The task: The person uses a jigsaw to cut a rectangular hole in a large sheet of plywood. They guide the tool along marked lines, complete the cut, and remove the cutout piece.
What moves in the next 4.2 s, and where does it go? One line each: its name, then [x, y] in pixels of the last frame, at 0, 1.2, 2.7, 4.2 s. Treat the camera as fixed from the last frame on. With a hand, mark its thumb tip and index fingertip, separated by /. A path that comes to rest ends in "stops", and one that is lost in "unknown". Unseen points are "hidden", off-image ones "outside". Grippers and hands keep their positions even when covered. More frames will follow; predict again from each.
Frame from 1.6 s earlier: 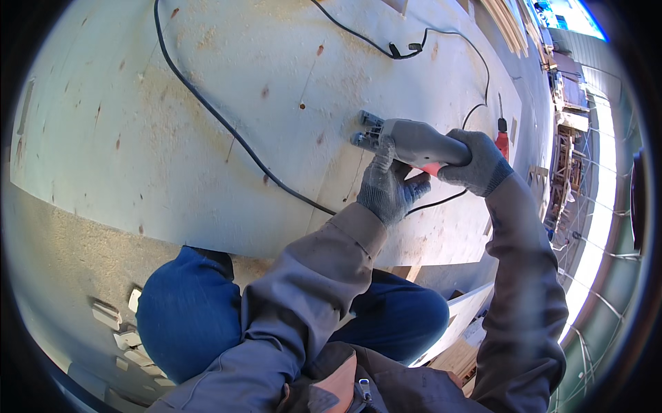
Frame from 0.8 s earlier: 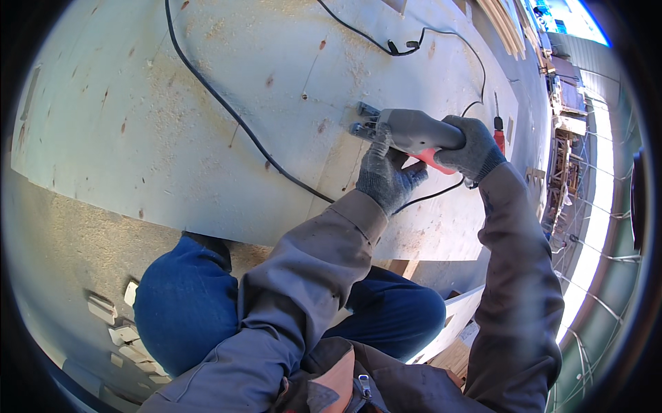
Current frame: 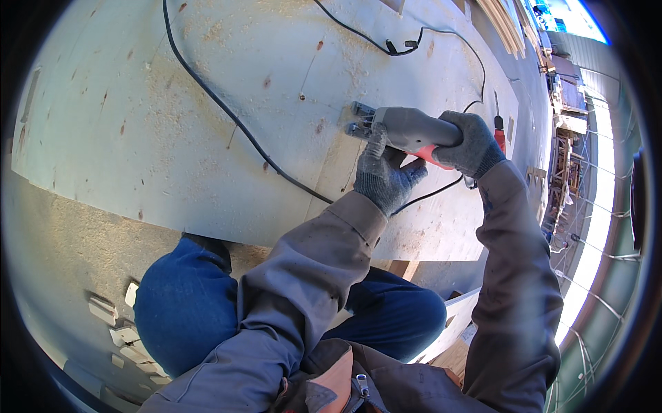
grey and red corded jigsaw: [408, 130] [405, 127] [396, 122] [383, 113]
left hand: [412, 147]/[404, 128] [417, 164]/[396, 122] [377, 125]/[389, 123] [351, 114]/[380, 119]
right hand: [438, 154]/[439, 138] [434, 151]/[437, 134] [426, 145]/[430, 127] [415, 136]/[419, 120]

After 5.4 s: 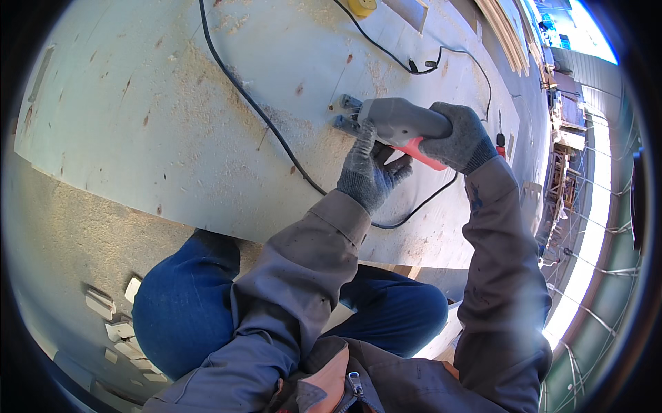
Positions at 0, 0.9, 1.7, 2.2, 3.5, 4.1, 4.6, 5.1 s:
grey and red corded jigsaw: [397, 123] [391, 119] [387, 114] [385, 113] [382, 111] [382, 111] [381, 111] [385, 107]
left hand: [367, 122]/[389, 126] [361, 119]/[384, 124] [357, 117]/[377, 120] [353, 116]/[377, 123] [354, 119]/[379, 123] [354, 120]/[379, 126] [356, 121]/[381, 121] [367, 117]/[393, 114]
right hand: [427, 144]/[430, 128] [421, 139]/[425, 121] [416, 136]/[421, 118] [414, 135]/[419, 116] [411, 132]/[413, 110] unknown

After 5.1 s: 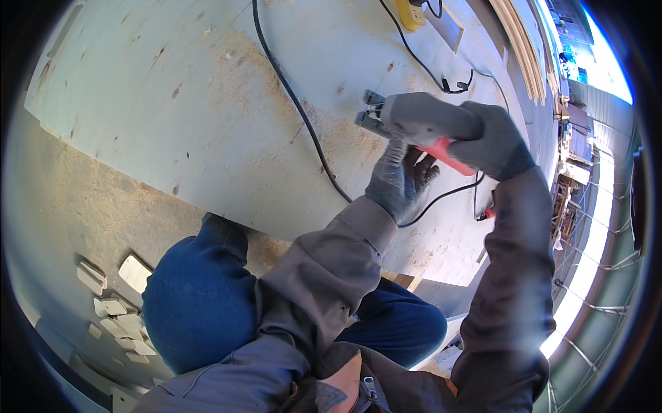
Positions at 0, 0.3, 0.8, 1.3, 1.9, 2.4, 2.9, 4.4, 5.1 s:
grey and red corded jigsaw: [422, 121] [502, 125] [517, 254] [471, 381] [429, 393] [433, 362] [435, 326] [423, 246] [415, 231]
left hand: [404, 128]/[425, 128] [485, 160]/[487, 140] [505, 275]/[497, 252] [440, 391]/[460, 382] [400, 393]/[414, 373] [394, 353]/[406, 340] [341, 271]/[347, 258] [310, 235]/[297, 229] [353, 253]/[345, 249]
right hand: [461, 150]/[459, 132] [542, 180]/[533, 149] [519, 308]/[528, 292] [459, 406]/[473, 400] outside [429, 406]/[441, 391] [438, 356]/[443, 337] [433, 272]/[442, 256] [429, 254]/[435, 239]

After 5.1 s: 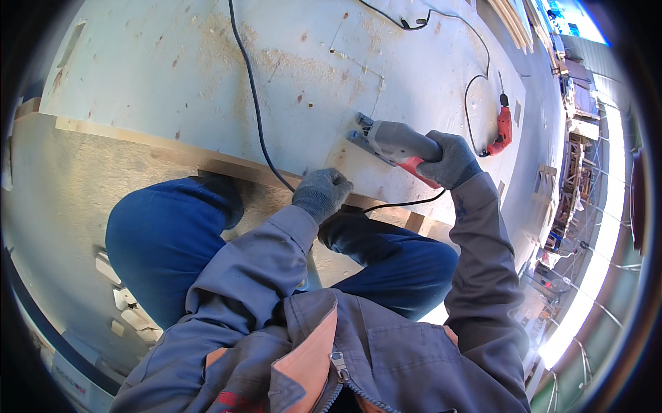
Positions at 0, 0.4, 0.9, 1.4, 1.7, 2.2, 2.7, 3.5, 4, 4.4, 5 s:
left hand: [348, 185]/[341, 184] [373, 183]/[370, 178] [380, 178]/[376, 172] [382, 171]/[382, 176] [380, 171]/[382, 174] [378, 170]/[380, 170] [377, 168]/[380, 170] [375, 167]/[378, 170] [375, 165]/[378, 167] [374, 159]/[374, 158] [372, 158]/[373, 156]

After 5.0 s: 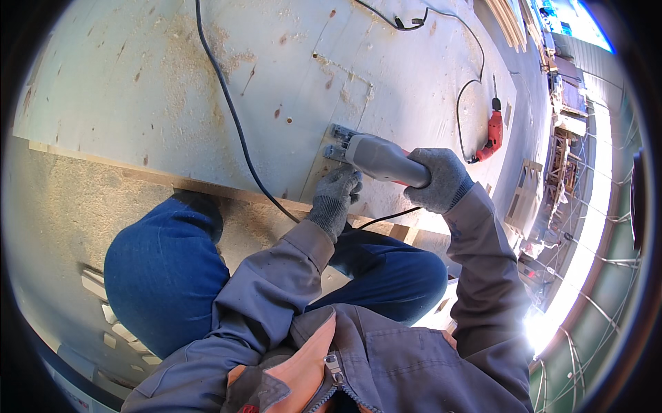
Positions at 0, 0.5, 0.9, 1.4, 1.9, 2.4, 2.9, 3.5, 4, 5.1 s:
grey and red corded jigsaw: [378, 159] [375, 157] [373, 157] [374, 157] [370, 155] [368, 154] [365, 153] [362, 152] [361, 151] [354, 148]
left hand: [357, 174]/[358, 170] [355, 171]/[357, 170] [354, 170]/[355, 170] [351, 169]/[355, 169] [349, 167]/[353, 171] [347, 167]/[351, 168] [343, 164]/[348, 172] [340, 161]/[346, 169] [337, 162]/[342, 167] [330, 158]/[338, 163]
right hand: [411, 192]/[408, 169] [409, 191]/[405, 168] [406, 191]/[403, 167] [407, 191]/[403, 167] [406, 190]/[401, 166] [403, 188]/[399, 164] [401, 185]/[397, 162] [396, 183]/[394, 161] unknown

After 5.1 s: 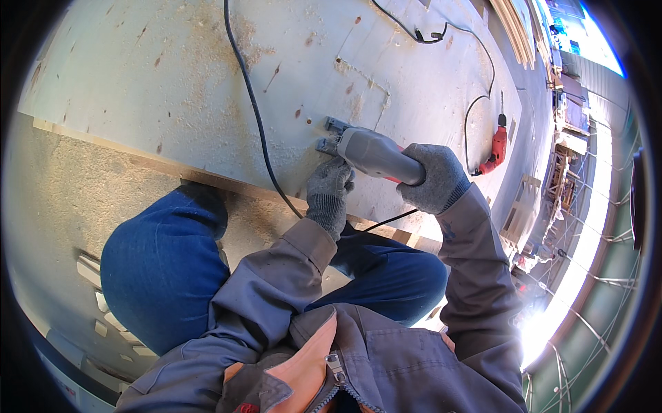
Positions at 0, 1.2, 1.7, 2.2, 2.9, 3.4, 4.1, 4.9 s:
grey and red corded jigsaw: [370, 154] [365, 150] [363, 149] [359, 148] [358, 147] stops
left hand: [344, 161]/[351, 167] [339, 158]/[343, 164] [338, 159]/[340, 156] [333, 156]/[340, 163] [335, 155]/[339, 162] [336, 158]/[335, 155] [329, 158]/[335, 164] [333, 156]/[335, 153]
right hand: [404, 188]/[402, 165] [399, 184]/[398, 162] [397, 180]/[394, 160] [396, 181]/[393, 159] [393, 180]/[390, 157] stops

